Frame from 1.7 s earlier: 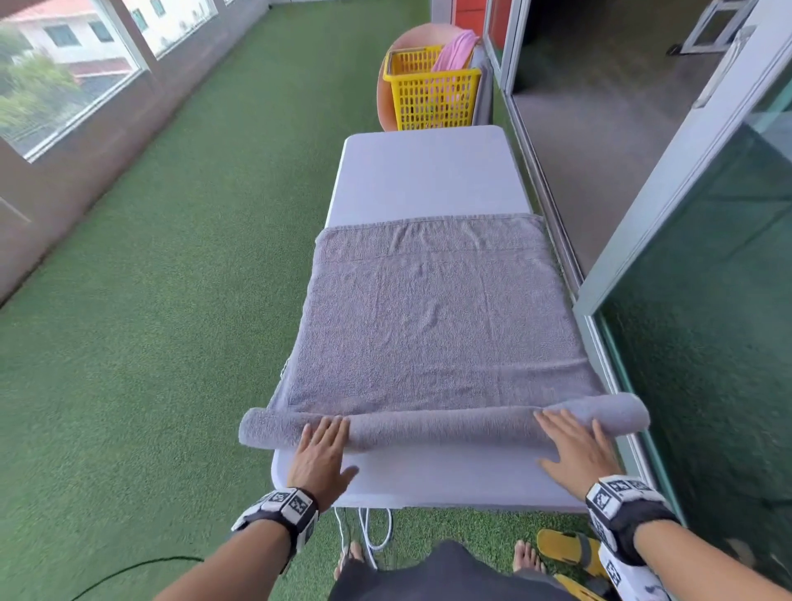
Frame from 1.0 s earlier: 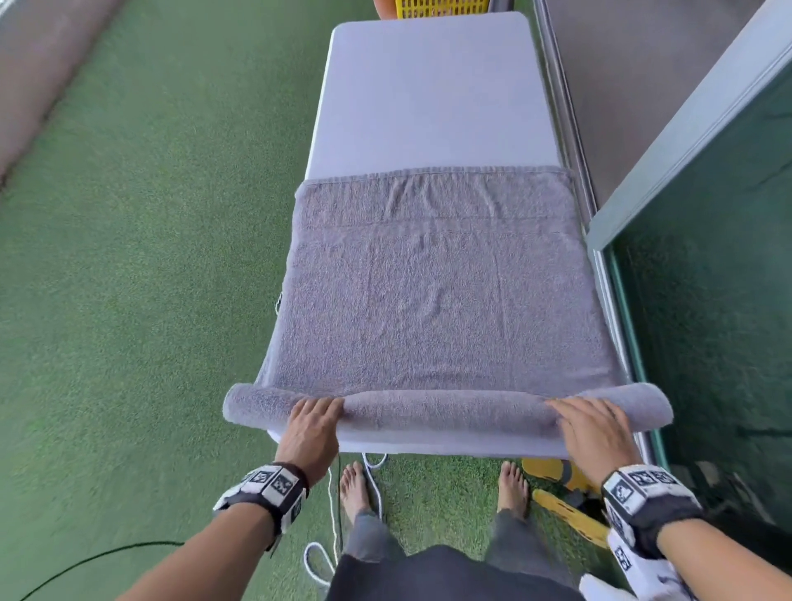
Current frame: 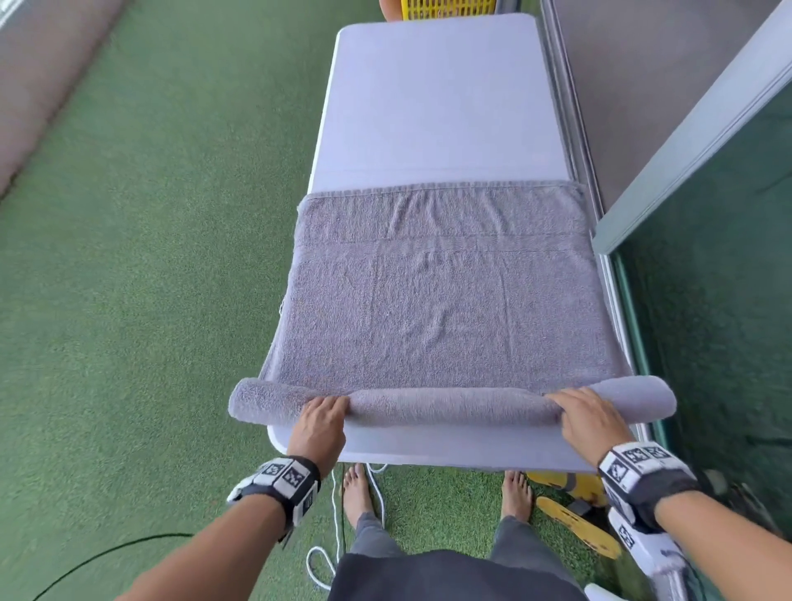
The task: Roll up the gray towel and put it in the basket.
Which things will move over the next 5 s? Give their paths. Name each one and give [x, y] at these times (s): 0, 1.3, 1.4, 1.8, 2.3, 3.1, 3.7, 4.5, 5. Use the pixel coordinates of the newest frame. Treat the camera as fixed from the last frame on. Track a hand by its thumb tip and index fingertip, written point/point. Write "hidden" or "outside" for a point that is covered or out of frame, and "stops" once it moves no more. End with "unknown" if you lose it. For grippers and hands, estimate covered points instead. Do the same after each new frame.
gray towel: [445, 316] [448, 323] [448, 321] [448, 318] [451, 334] [451, 338] [451, 343] [454, 354] [454, 353]
left hand: [323, 423]/[345, 412] [337, 399]/[352, 390] [335, 399]/[351, 385] [339, 431]/[345, 392] [332, 432]/[353, 406] [337, 408]/[350, 392] [329, 429]/[351, 398] [339, 415]/[352, 396] [336, 422]/[356, 395]
right hand: [567, 415]/[545, 395] [560, 399]/[543, 384] [560, 388]/[547, 378] [556, 420]/[556, 385] [578, 445]/[559, 409] [562, 417]/[551, 404] [571, 437]/[557, 402] [563, 409]/[560, 406] [566, 438]/[558, 403]

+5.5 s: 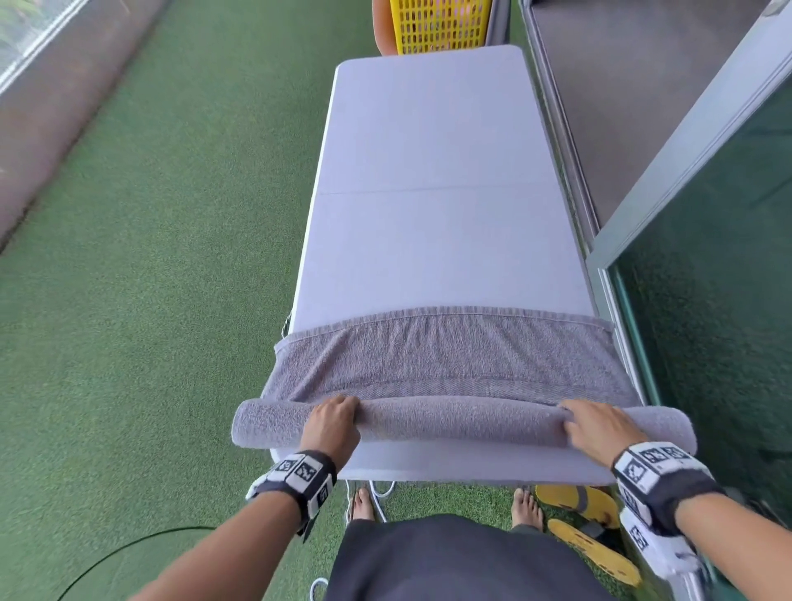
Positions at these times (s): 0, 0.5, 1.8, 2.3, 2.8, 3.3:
gray towel: [455, 389] [456, 386] [456, 379] [452, 343] [432, 383] [438, 384]
left hand: [343, 416]/[356, 414] [337, 459]/[349, 423] [364, 390]/[361, 377] [341, 354]/[324, 333] [406, 412]/[402, 397] [362, 499]/[383, 459]
right hand: [565, 420]/[556, 406] [574, 464]/[566, 418] [541, 393]/[535, 367] [561, 377]/[577, 344] [436, 407]/[479, 412] [409, 427]/[474, 370]

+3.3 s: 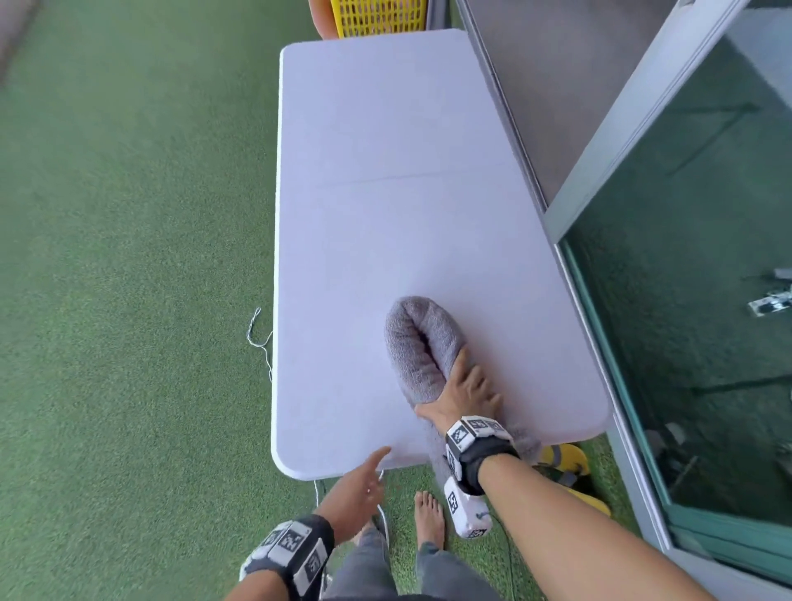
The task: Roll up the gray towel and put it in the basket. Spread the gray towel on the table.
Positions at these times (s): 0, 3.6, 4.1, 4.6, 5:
gray towel: [436, 368] outside outside outside outside
right hand: [413, 413]/[468, 350] outside outside outside outside

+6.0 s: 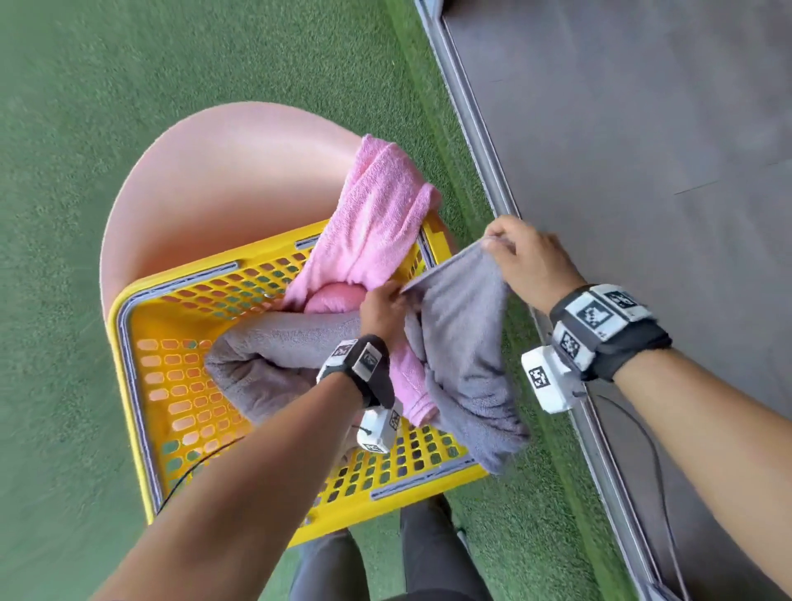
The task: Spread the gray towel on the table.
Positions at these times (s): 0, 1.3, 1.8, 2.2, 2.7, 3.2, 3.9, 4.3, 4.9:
gray towel: [464, 353] hidden outside outside [531, 531] outside outside outside outside

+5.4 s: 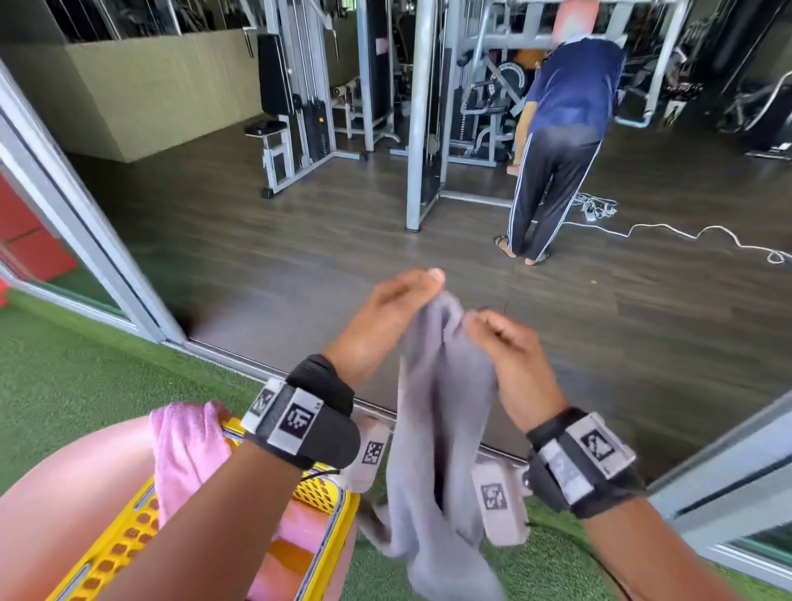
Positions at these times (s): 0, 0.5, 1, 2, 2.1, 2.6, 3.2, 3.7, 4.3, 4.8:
gray towel: [436, 446] [443, 436] [429, 431] [412, 418] [416, 431] [448, 432] [418, 420] [431, 425] [412, 400] [421, 421]
left hand: [442, 279]/[437, 302] [452, 308]/[450, 338] [449, 290]/[452, 313] [404, 225]/[389, 252] [448, 270]/[442, 291] [450, 295]/[465, 311] [412, 248]/[412, 273] [440, 275]/[454, 300] [404, 237]/[415, 255] [417, 256]/[423, 283]
right hand: [462, 312]/[469, 343] [467, 275]/[488, 308] [450, 260]/[458, 293] [433, 310]/[439, 335] [455, 266]/[450, 290] [456, 260]/[473, 296] [434, 310]/[457, 344] [448, 254]/[451, 284] [431, 291]/[461, 312] [441, 312]/[462, 326]

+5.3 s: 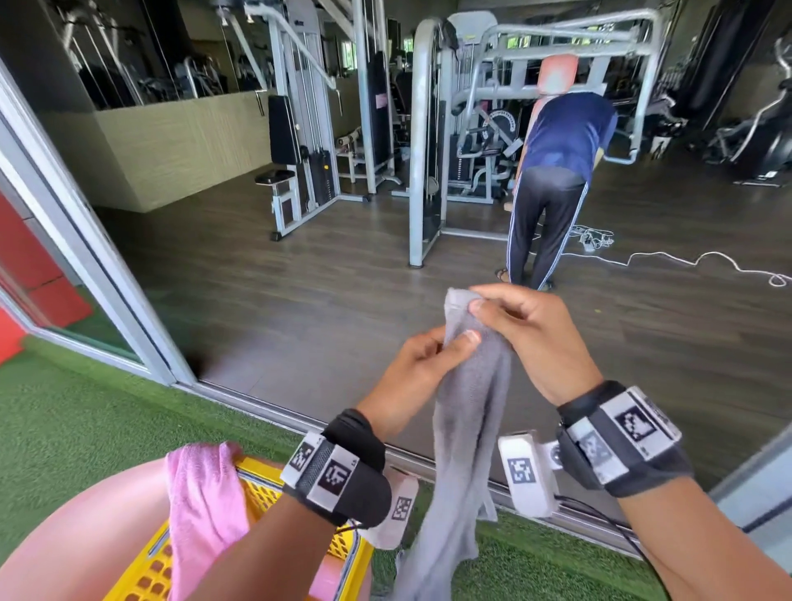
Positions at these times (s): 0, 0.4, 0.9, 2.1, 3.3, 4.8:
gray towel: [460, 446] [439, 437] [436, 467] outside outside outside
left hand: [472, 333]/[486, 339] [409, 256]/[392, 292] [422, 303]/[425, 332] [445, 455]/[379, 477] outside unknown
right hand: [471, 306]/[464, 296] [454, 345]/[472, 373] [455, 355]/[469, 384] [565, 586]/outside outside outside

